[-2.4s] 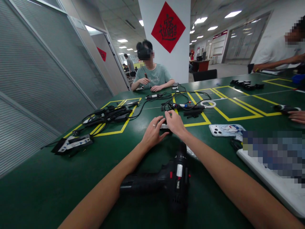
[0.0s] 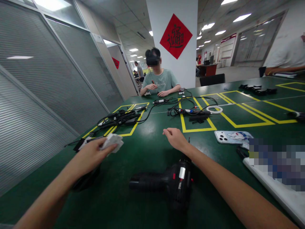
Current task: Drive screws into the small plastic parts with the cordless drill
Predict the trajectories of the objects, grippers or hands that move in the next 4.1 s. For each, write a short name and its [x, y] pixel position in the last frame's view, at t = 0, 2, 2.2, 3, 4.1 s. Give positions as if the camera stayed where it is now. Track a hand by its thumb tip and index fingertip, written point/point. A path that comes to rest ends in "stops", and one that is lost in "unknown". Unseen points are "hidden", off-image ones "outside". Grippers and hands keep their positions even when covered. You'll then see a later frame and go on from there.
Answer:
black plastic housing: [87, 180] [96, 185] [91, 190] hidden [99, 183]
white plastic insert: [113, 142] [97, 177] [99, 173] hidden hidden
left hand: [118, 145]/[116, 143] [101, 182]/[99, 170] [102, 174]/[100, 170] [126, 157]/[120, 144] [119, 153]/[120, 147]
right hand: [164, 131]/[164, 137] [162, 140]/[167, 144] [162, 140]/[166, 144] [168, 144]/[159, 138] [167, 142]/[161, 133]

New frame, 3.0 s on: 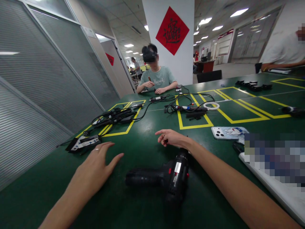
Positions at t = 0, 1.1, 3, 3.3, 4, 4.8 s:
black plastic housing: hidden [91, 184] hidden hidden [97, 180] [168, 125]
white plastic insert: hidden hidden hidden hidden [106, 174] [172, 126]
left hand: [120, 156]/[114, 143] [113, 153]/[114, 146] unknown
right hand: [165, 142]/[155, 136] [163, 140]/[157, 131] [162, 142]/[156, 135] [162, 142]/[156, 135] [163, 142]/[156, 136] [169, 129]/[170, 119]

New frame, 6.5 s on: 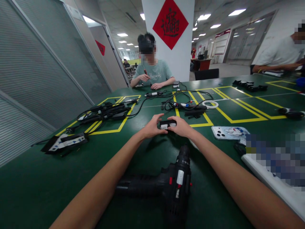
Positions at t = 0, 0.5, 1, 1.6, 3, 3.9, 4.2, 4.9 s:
black and red cordless drill: [171, 184] [173, 185] [165, 155] [208, 133] [205, 147] [199, 145] stops
left hand: [167, 132]/[165, 115] [157, 203]/[165, 168] [166, 171]/[165, 150] [170, 130]/[168, 119] [171, 124]/[174, 121] [170, 127]/[173, 122] stops
right hand: [169, 128]/[167, 119] [183, 118]/[182, 115] [187, 165]/[182, 138] [193, 140]/[191, 135] [195, 155]/[192, 151] [189, 153]/[189, 157] [186, 155]/[183, 152] [189, 157]/[186, 157]

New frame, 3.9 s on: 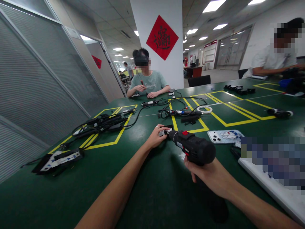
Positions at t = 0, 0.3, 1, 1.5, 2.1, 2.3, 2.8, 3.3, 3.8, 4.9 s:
right hand: [186, 161]/[187, 165] [183, 164]/[181, 160] [187, 165]/[184, 166] [187, 165]/[185, 165] stops

